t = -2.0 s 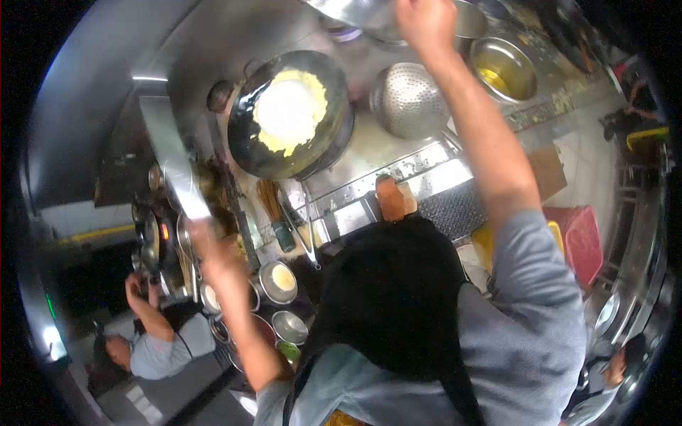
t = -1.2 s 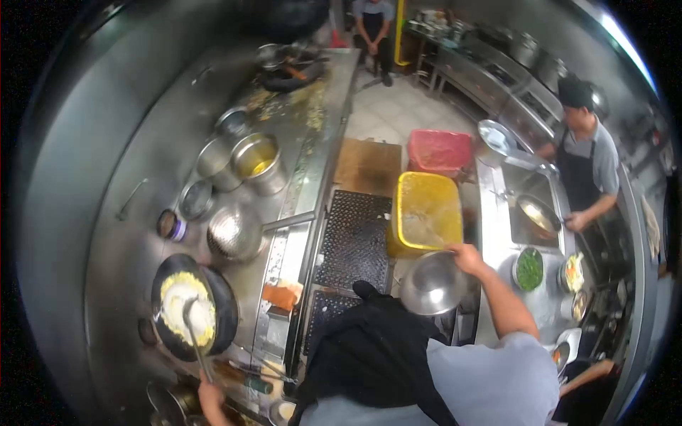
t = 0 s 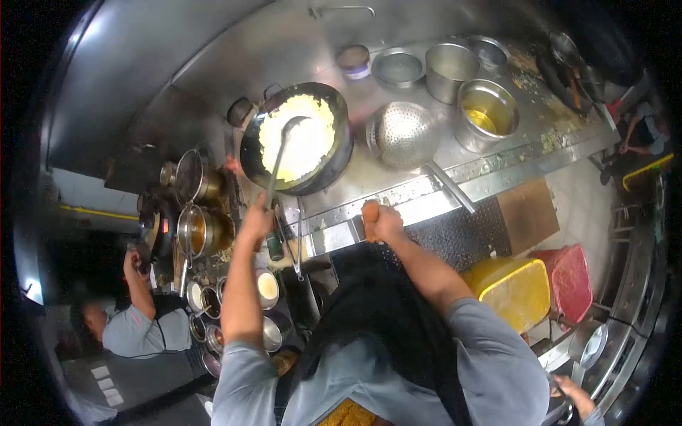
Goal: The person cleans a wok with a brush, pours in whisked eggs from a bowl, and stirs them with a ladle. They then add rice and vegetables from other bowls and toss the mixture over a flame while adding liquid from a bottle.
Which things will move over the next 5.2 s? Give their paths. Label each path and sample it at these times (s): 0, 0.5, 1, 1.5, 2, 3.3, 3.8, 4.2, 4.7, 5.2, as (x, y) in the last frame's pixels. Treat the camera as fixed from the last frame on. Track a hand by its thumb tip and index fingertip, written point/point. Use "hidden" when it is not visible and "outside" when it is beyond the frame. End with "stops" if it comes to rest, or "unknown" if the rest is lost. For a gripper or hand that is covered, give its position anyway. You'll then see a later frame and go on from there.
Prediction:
black wok: (294, 136) (294, 136) (289, 142) (290, 151) (293, 144) (295, 148) (300, 160) (293, 137) stops
long metal ladle with wooden handle: (278, 162) (271, 185) (261, 185) (264, 227) (260, 217) (257, 201) (286, 218) (243, 184) (276, 194) (271, 198)
orange cloth: (371, 216) (380, 198) (315, 187) (325, 205) (325, 191) (326, 196) (343, 228) (322, 185) (346, 193) (348, 257)
left hand: (266, 209)/(262, 187) (260, 230)/(253, 209) (246, 230)/(236, 207) (210, 285)/(208, 257) (209, 283)/(207, 256) (226, 256)/(221, 232) (249, 277)/(244, 255) (210, 253)/(203, 224) (249, 269)/(239, 262) (441, 424)/(437, 418)
right hand: (368, 222)/(379, 205) (379, 183)/(365, 186) (300, 169)/(301, 177) (307, 195)/(308, 192) (309, 181)/(309, 180) (308, 187)/(307, 185) (326, 216)/(323, 211) (306, 176)/(305, 177) (326, 191)/(325, 202) (344, 279)/(350, 287)

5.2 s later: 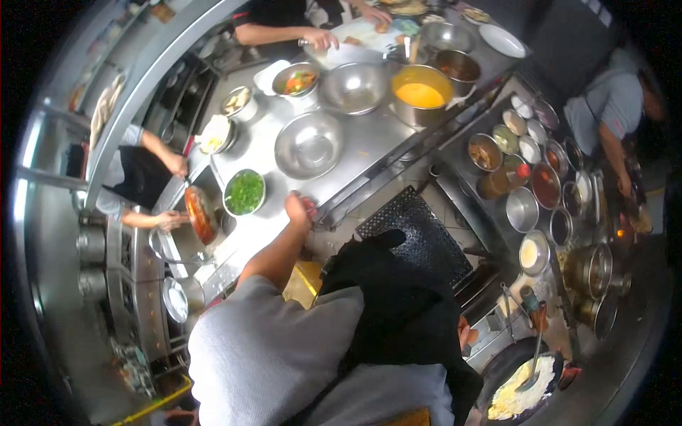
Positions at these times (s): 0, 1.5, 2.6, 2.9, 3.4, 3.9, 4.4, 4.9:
black wok: (522, 383) (522, 383) (522, 383) (522, 383) (526, 396) (536, 405) (537, 416) outside
long metal ladle with wooden handle: (538, 346) (538, 346) (538, 346) (538, 346) (532, 351) (539, 347) (548, 371) (577, 416)
orange cloth: (467, 335) (411, 391) (458, 376) (488, 378) (500, 377) (498, 374) (501, 378) (464, 385)
small steel bowl for chopped greens: (244, 193) (565, 415) (314, 168) (333, 161) hidden hidden hidden hidden
left hand: (293, 190)/(302, 192) (567, 391)/(567, 392) (315, 186)/(318, 184) (399, 188)/(400, 189) (541, 335)/(546, 341) (559, 322)/(563, 338) (588, 364)/(570, 371) unknown
right hand: (468, 325)/(460, 316) (420, 390)/(417, 389) (478, 376)/(471, 362) (502, 388)/(499, 376) (508, 383)/(509, 377) (501, 376)/(503, 371) (507, 384)/(507, 381) (470, 396)/(469, 387)

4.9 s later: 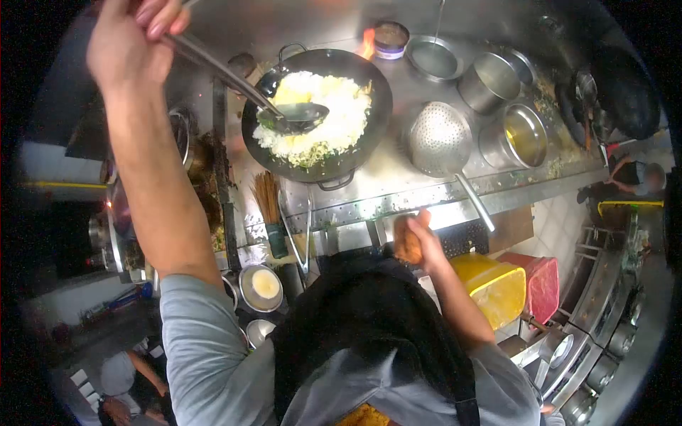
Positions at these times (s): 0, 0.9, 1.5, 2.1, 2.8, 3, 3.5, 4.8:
black wok: (317, 115) (307, 109) (306, 177) (338, 176) (341, 152) (330, 124) (316, 111) (327, 134)
long metal ladle with wooden handle: (229, 77) (278, 92) (246, 124) (274, 121) (256, 107) (293, 95) (269, 83) (285, 136)
orange cloth: (407, 239) (346, 186) (364, 232) (367, 235) (369, 202) (351, 183) (345, 183) (360, 203)
left hand: outside (236, 34)/(238, 53) (183, 50)/(187, 66) (207, 67)/(213, 94) (125, 8)/(152, 63) (248, 19)/(254, 48) (239, 20)/(240, 44) (218, 57)/(222, 83)
right hand: (407, 217)/(399, 218) (338, 173)/(336, 174) (355, 211)/(350, 207) (365, 226)/(358, 216) (364, 195)/(359, 195) (346, 170)/(341, 169) (342, 170)/(338, 169) (358, 204)/(353, 195)

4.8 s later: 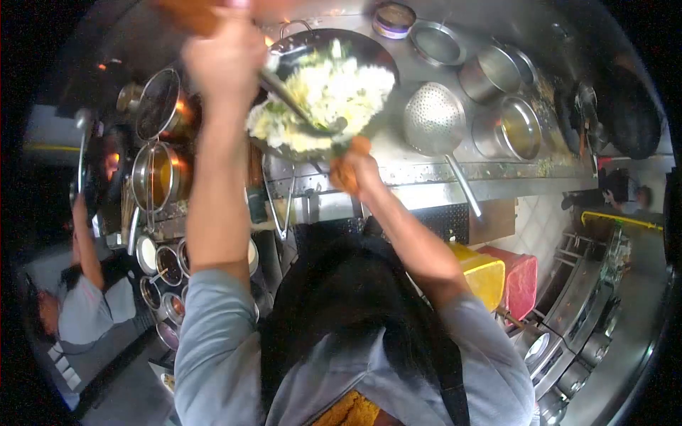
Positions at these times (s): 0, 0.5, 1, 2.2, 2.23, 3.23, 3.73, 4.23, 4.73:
black wok: (323, 94) (323, 97) (315, 80) stops
long metal ladle with wooden handle: (279, 91) (273, 79) (304, 161) stops
orange cloth: (347, 168) (348, 180) (345, 149) (413, 225) (415, 226) (454, 245) (395, 237) (391, 247) (428, 209)
steel bowl for diced meat: hidden hidden hidden outside outside (273, 68) (315, 397) outside outside
red-capped sauce bottle: hidden hidden hidden (254, 351) (254, 351) (254, 351) (254, 351) (254, 351) (241, 360)
left hand: outside/(232, 11) (246, 9)/(244, 28) (292, 248)/(297, 235) (403, 420)/(402, 421) (390, 423)/(389, 423) (253, 91)/(251, 88) (334, 383)/(328, 378) (333, 391)/(330, 391) (233, 346)/(235, 362)
right hand: (346, 169)/(341, 160) (348, 176)/(342, 169) (343, 137)/(336, 138) (400, 224)/(395, 220) (401, 225)/(395, 220) (450, 240)/(447, 232) (389, 244)/(383, 235) (384, 253)/(374, 242) (416, 201)/(411, 192)

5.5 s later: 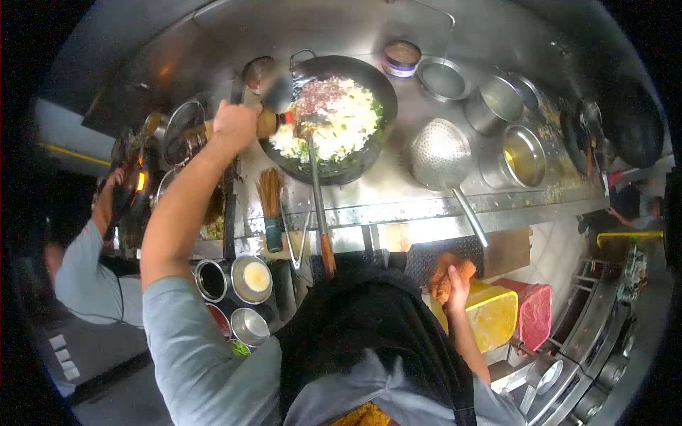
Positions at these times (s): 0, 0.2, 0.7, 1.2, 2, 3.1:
black wok: (325, 117) (325, 117) (325, 117) (325, 117) (325, 119) (336, 152)
long metal ladle with wooden handle: (317, 190) (317, 190) (317, 190) (317, 190) (294, 183) (287, 215)
orange cloth: (448, 277) (450, 281) (456, 256) (440, 248) (348, 182) (369, 236)
red-capped sauce bottle: (247, 126) (223, 116) (214, 155) (262, 379) (249, 379) hidden
left hand: (246, 119)/(248, 114) (234, 107)/(235, 105) (231, 165)/(202, 147) (263, 354)/(253, 373) (293, 245)/(285, 218) (271, 286)/(268, 259)
right hand: (452, 265)/(451, 259) (455, 271)/(454, 264) (456, 243)/(451, 240) (434, 232)/(422, 241) (345, 171)/(342, 168) (365, 220)/(359, 212)

